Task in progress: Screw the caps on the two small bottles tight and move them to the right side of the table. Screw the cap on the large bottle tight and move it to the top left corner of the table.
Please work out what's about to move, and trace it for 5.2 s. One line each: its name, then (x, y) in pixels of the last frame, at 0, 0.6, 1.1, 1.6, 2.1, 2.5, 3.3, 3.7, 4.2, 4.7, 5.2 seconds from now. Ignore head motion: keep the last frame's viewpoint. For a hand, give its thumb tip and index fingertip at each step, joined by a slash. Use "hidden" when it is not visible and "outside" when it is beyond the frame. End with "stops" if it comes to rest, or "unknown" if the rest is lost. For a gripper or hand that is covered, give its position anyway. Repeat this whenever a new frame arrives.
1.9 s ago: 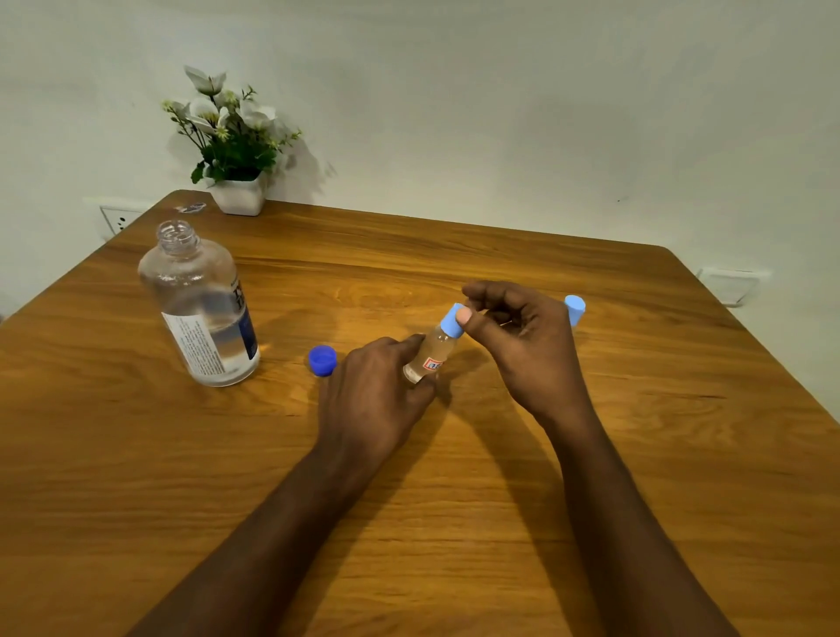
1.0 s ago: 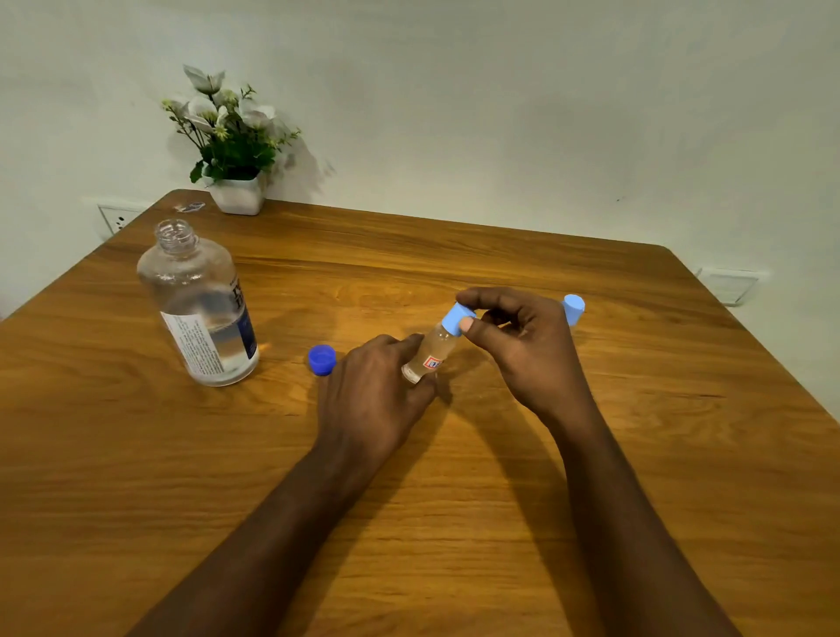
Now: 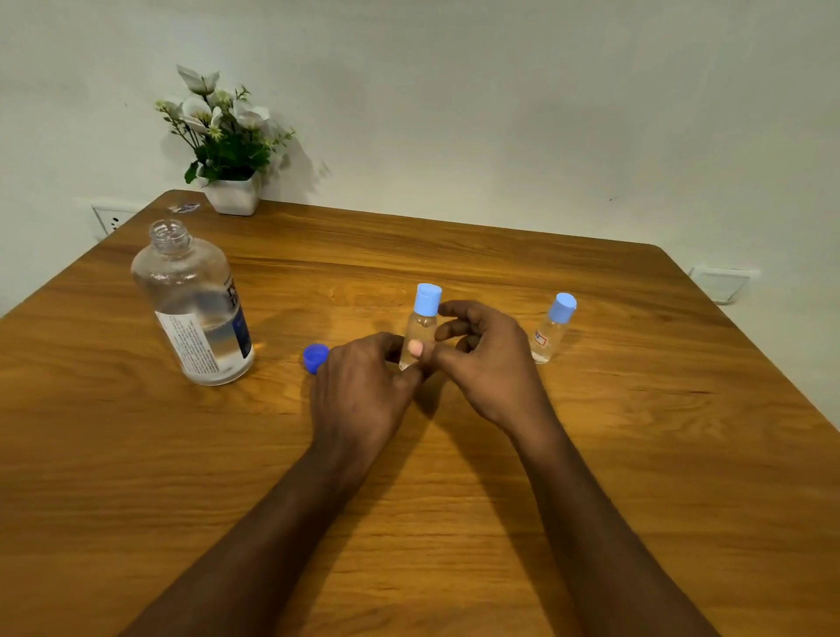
small clear bottle with light blue cap: (421, 328) (522, 356) (590, 346) (586, 355) stops
dark blue bottle cap: (315, 357) (315, 357) (315, 357) (315, 357) (315, 357) (310, 351) (157, 222) (154, 224) (160, 225) (155, 234) (156, 226)
left hand: (428, 353)/(411, 343) (495, 383)/(480, 354) (520, 375)/(508, 371) (495, 383)/(487, 361) (245, 375)/(247, 367) (211, 374)/(141, 338) (237, 352)/(167, 314) stops
right hand: (410, 343)/(435, 302) (505, 374)/(520, 357) (577, 353)/(596, 340) (593, 363)/(600, 368) (327, 378)/(350, 339) (295, 357)/(316, 333) (178, 225)/(145, 191) (140, 227)/(162, 206) (181, 219)/(142, 205) (78, 224)/(203, 217) (167, 225)/(135, 209)

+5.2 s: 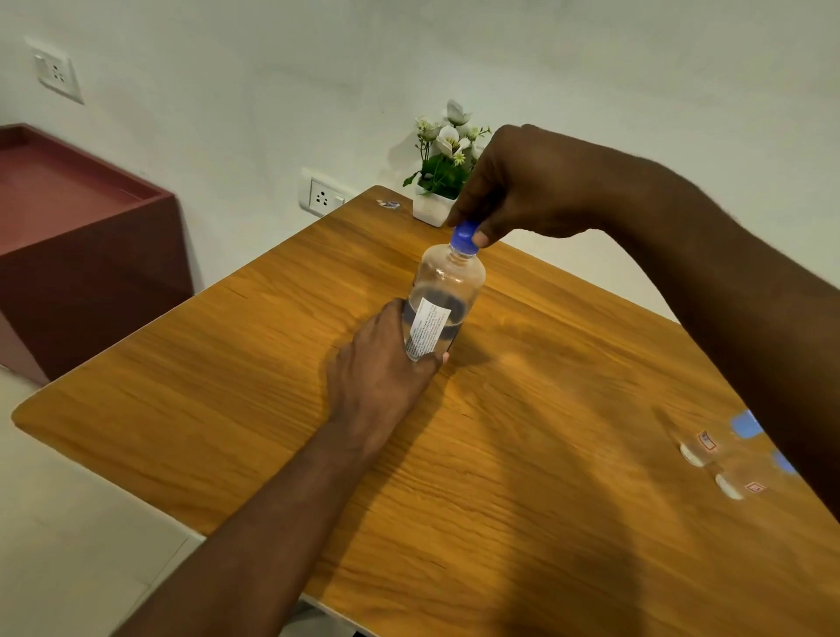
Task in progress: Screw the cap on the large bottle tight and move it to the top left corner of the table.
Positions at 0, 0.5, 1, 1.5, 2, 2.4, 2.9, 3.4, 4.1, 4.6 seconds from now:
right hand: (472, 239)/(445, 218) (439, 236)/(490, 237) (412, 224)/(484, 223) (435, 154)/(495, 213) (454, 243)/(470, 239) (422, 229)/(490, 241) (478, 245)/(445, 227) (435, 240)/(478, 242) (474, 240)/(443, 222) (440, 234)/(467, 235)

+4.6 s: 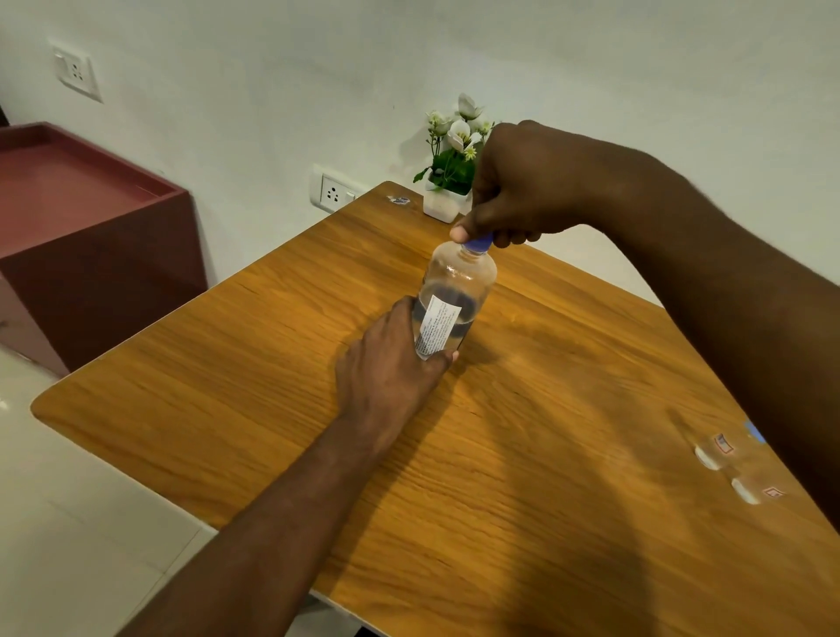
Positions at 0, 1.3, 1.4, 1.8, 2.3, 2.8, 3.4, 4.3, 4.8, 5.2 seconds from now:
left hand: (459, 347)/(421, 298) (461, 347)/(421, 299) (462, 348)/(421, 300) (463, 346)/(422, 296) (462, 349)/(421, 299) (439, 368)/(408, 302) (442, 391)/(426, 344) (455, 402)/(434, 354) (422, 369)/(397, 324) (431, 349)/(401, 306)
right hand: (449, 229)/(477, 230) (485, 239)/(459, 213) (473, 235)/(460, 213) (450, 229)/(479, 221) (483, 120)/(517, 182) (485, 340)/(504, 315) (457, 373)/(493, 332) (456, 384)/(505, 338) (403, 351)/(487, 304) (415, 336)/(471, 300)

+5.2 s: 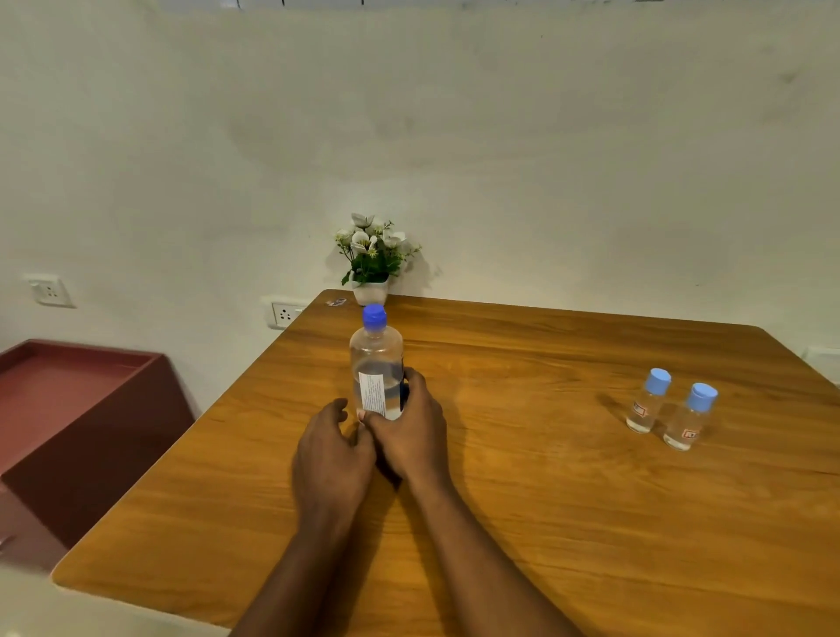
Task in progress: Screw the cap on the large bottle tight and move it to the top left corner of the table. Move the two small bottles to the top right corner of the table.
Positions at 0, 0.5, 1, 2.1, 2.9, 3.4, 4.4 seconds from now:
small clear bottle with light blue cap: (689, 418) (689, 418) (689, 418) (689, 418) (689, 418) (681, 414) (767, 321)
large clear bottle with label: (377, 369) (432, 323) (420, 279) (411, 277) stops
dark blue bottle cap: (374, 315) (437, 278) (422, 241) (409, 238) stops
left hand: (370, 416)/(339, 390) (397, 359)/(377, 340) (403, 306)/(393, 303) (434, 336)/(427, 321) (632, 447)/(618, 414) (670, 459)/(659, 432) (753, 343)/(743, 332)
right hand: (357, 410)/(395, 366) (409, 354)/(446, 324) (404, 304)/(431, 282) (433, 331)/(446, 312) (703, 460)/(732, 442) (672, 432)/(671, 424) (754, 325)/(766, 324)

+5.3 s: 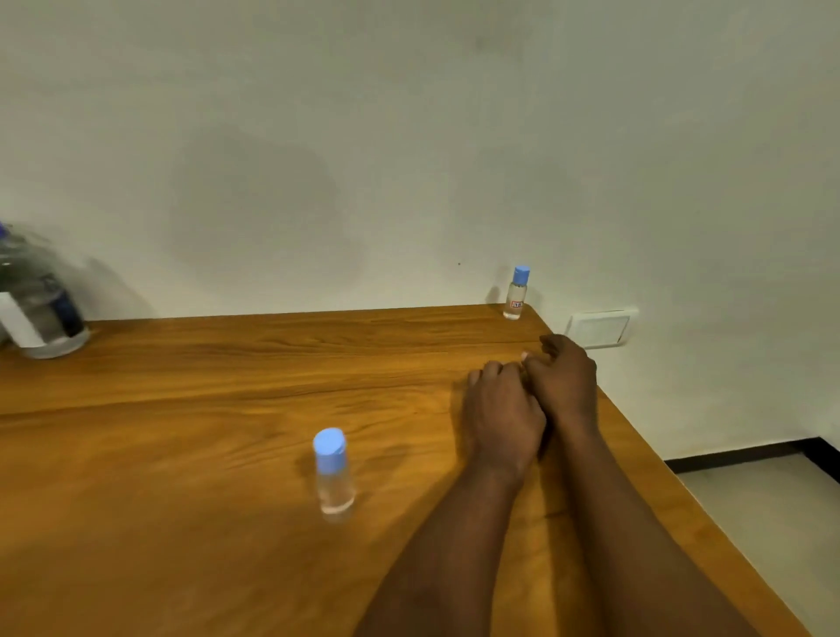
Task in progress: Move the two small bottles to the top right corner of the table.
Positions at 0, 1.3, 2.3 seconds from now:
small clear bottle with light blue cap: (333, 472) (391, 475) (487, 292)
left hand: (519, 383)/(522, 373) (352, 558)/(355, 495) (476, 313)/(466, 307)
right hand: (527, 353)/(542, 334) (373, 514)/(388, 471) (476, 305)/(487, 302)

